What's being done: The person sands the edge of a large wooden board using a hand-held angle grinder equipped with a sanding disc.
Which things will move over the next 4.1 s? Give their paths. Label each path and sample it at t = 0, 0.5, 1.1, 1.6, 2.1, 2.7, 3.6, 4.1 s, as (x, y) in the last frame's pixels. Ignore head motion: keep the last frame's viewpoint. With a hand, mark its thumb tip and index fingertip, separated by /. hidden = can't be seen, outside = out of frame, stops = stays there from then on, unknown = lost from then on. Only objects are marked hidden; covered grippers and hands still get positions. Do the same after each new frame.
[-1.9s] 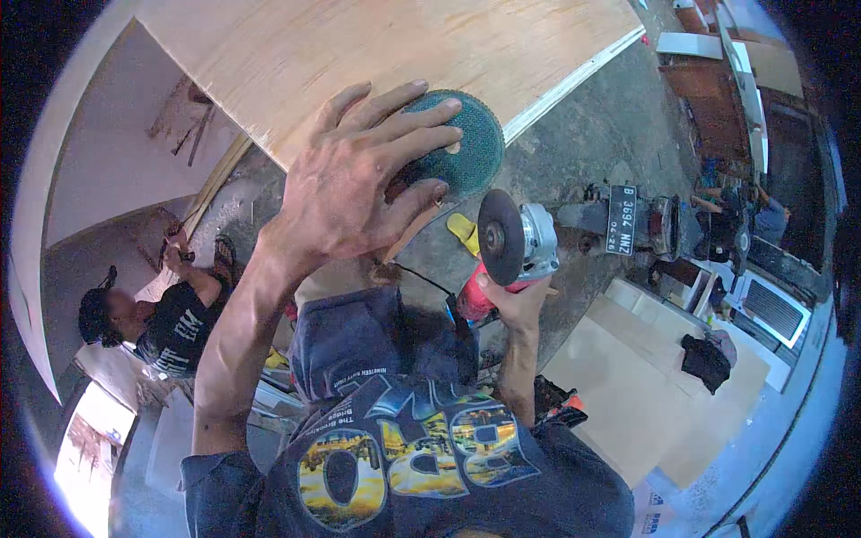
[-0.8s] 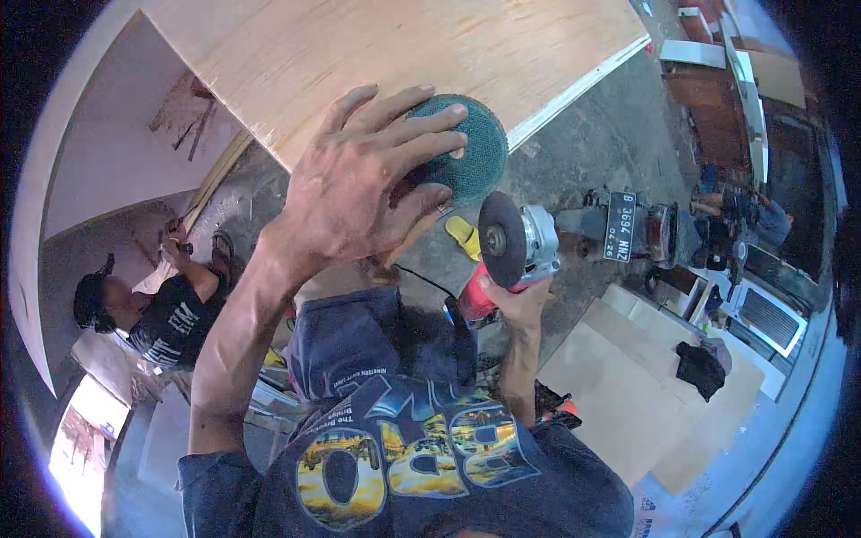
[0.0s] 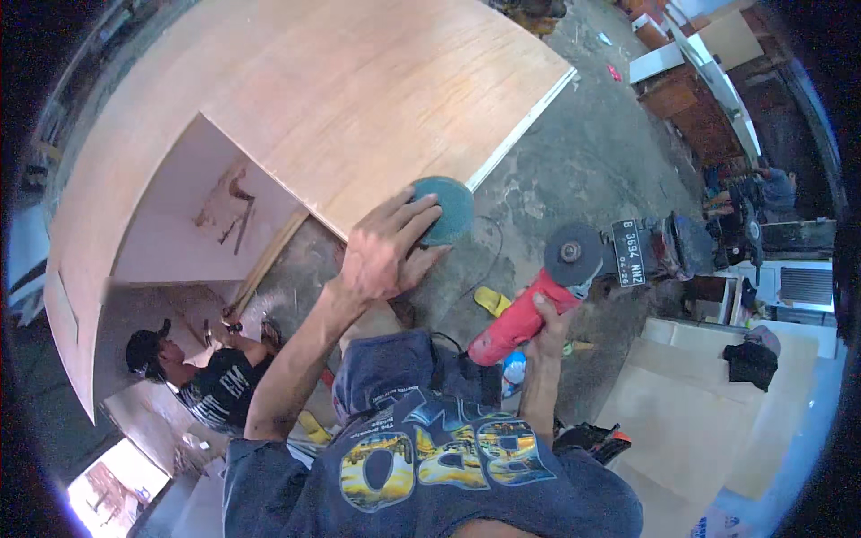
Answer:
red angle grinder: (543, 295) (536, 308) (521, 308) (514, 313) (507, 314) (503, 316) (502, 311) (509, 293)
green and yellow toothed disc: (437, 211) (430, 225) (420, 236) (415, 257) (422, 279) (423, 288) (406, 218) (409, 221)
left hand: (437, 251)/(434, 212) (424, 225)/(420, 210) (415, 239)/(412, 220) (405, 248)/(413, 234) (409, 271)/(422, 262) (408, 277)/(421, 266) (393, 240)/(413, 217) (417, 252)/(404, 204)
right hand: (532, 300)/(546, 273) (531, 312)/(537, 288) (515, 314)/(529, 286) (507, 319)/(522, 287) (501, 322)/(514, 289) (496, 323)/(509, 292) (493, 321)/(504, 288) (496, 304)/(504, 275)

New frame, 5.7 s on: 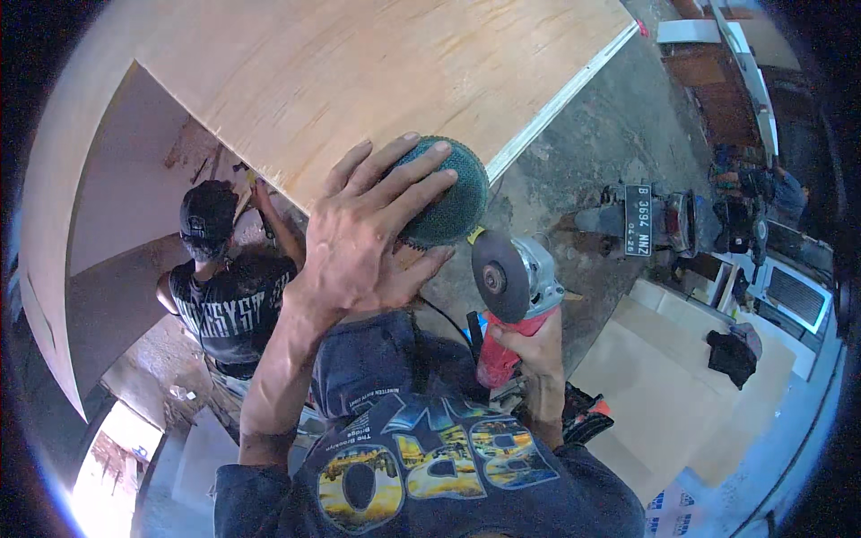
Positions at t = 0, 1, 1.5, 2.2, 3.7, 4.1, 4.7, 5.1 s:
left hand: (437, 251)/(452, 174) (425, 241)/(442, 165) (422, 241)/(440, 165) (420, 248)/(444, 171) stops

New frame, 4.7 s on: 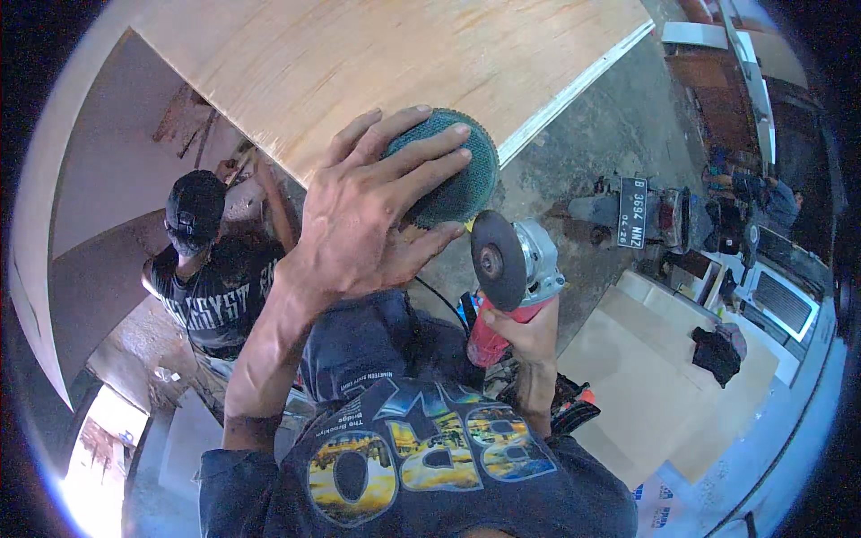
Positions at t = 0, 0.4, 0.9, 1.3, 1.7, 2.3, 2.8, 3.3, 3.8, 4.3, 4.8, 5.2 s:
red angle grinder: (514, 276) (514, 277) (519, 278) (516, 274) (514, 268) (510, 262) (506, 258) (506, 262) (513, 273) stops
green and yellow toothed disc: (441, 168) (441, 167) (441, 167) (442, 166) (439, 161) (426, 149) (420, 147) (423, 155) (433, 171) stops
right hand: (481, 317)/(501, 265) (482, 317)/(502, 268) (485, 313)/(511, 264) (482, 311)/(508, 262) (481, 306)/(510, 250) (476, 299)/(504, 247) (473, 295)/(501, 244) (474, 301)/(503, 248) (481, 313)/(505, 260) stops

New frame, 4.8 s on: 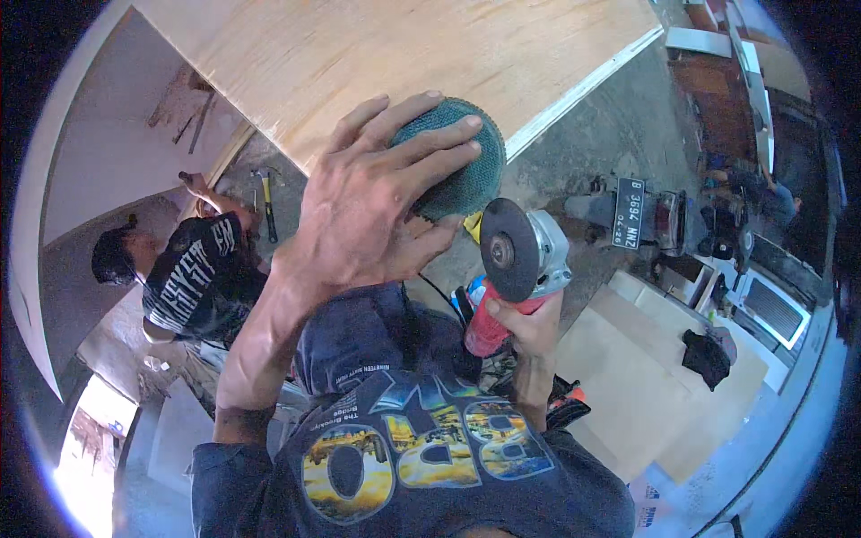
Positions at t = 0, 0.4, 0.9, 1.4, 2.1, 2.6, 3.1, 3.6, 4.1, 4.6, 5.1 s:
left hand: (435, 221)/(475, 148) (433, 217)/(476, 146) (439, 213)/(476, 143) (444, 216)/(484, 152) (450, 222)/(479, 152) (452, 228)/(481, 162) (449, 223)/(479, 156) (445, 226)/(476, 159) (442, 224)/(475, 153) (441, 229)/(477, 158) (437, 221)/(473, 150)
right hand: (487, 306)/(512, 254) (487, 302)/(514, 251) (487, 297)/(515, 247) (491, 301)/(514, 251) (493, 303)/(515, 254) (492, 306)/(515, 254) (490, 305)/(514, 252) (493, 305)/(513, 254) (499, 297)/(522, 253) (502, 300)/(533, 253) (496, 301)/(524, 255)

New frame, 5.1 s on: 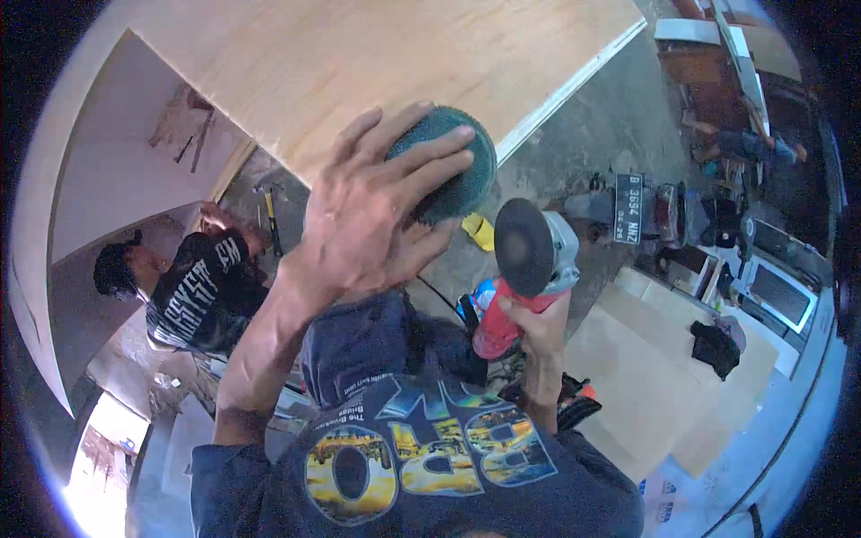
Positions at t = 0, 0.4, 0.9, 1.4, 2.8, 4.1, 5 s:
red angle grinder: (530, 266) (503, 260) (500, 258) (504, 259) (504, 258) (508, 263) (512, 263)
green and yellow toothed disc: (440, 164) (412, 152) (412, 160) (421, 163) (417, 161) (422, 169) (422, 167)
left hand: (436, 231)/(467, 162) (409, 212)/(436, 139) (412, 216)/(437, 140) (417, 219)/(444, 145) (408, 221)/(441, 148) (414, 224)/(449, 155) (413, 227)/(448, 154)
right hand: (499, 305)/(523, 260) (472, 295)/(494, 255) (470, 296)/(493, 254) (475, 298)/(497, 251) (475, 296)/(500, 247) (476, 298)/(500, 255) (478, 300)/(507, 253)

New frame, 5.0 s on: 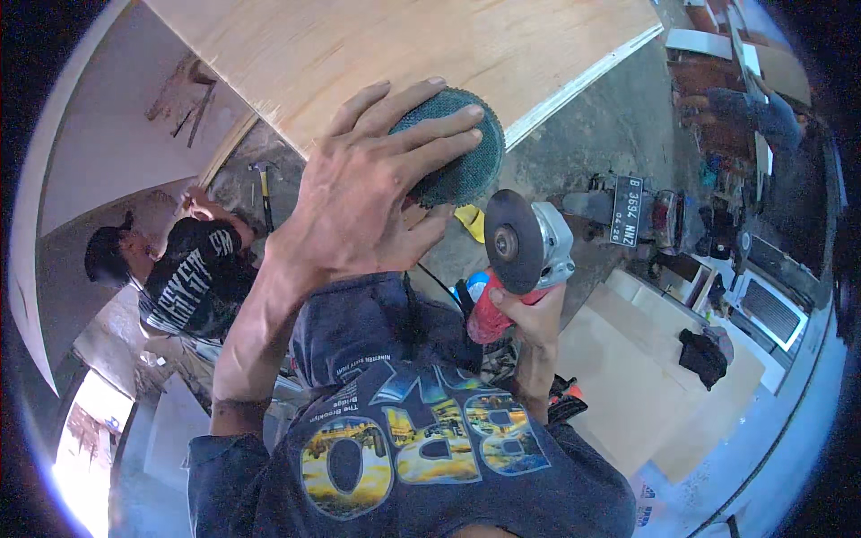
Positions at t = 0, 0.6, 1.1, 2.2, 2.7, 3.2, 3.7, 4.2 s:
green and yellow toothed disc: (447, 148) (451, 151) (454, 154) (458, 158) stops
left hand: (432, 213)/(477, 137) (437, 213)/(481, 141) (441, 215)/(484, 146) (449, 221)/(488, 151) (444, 219)/(485, 152) (439, 221)/(484, 151) stops

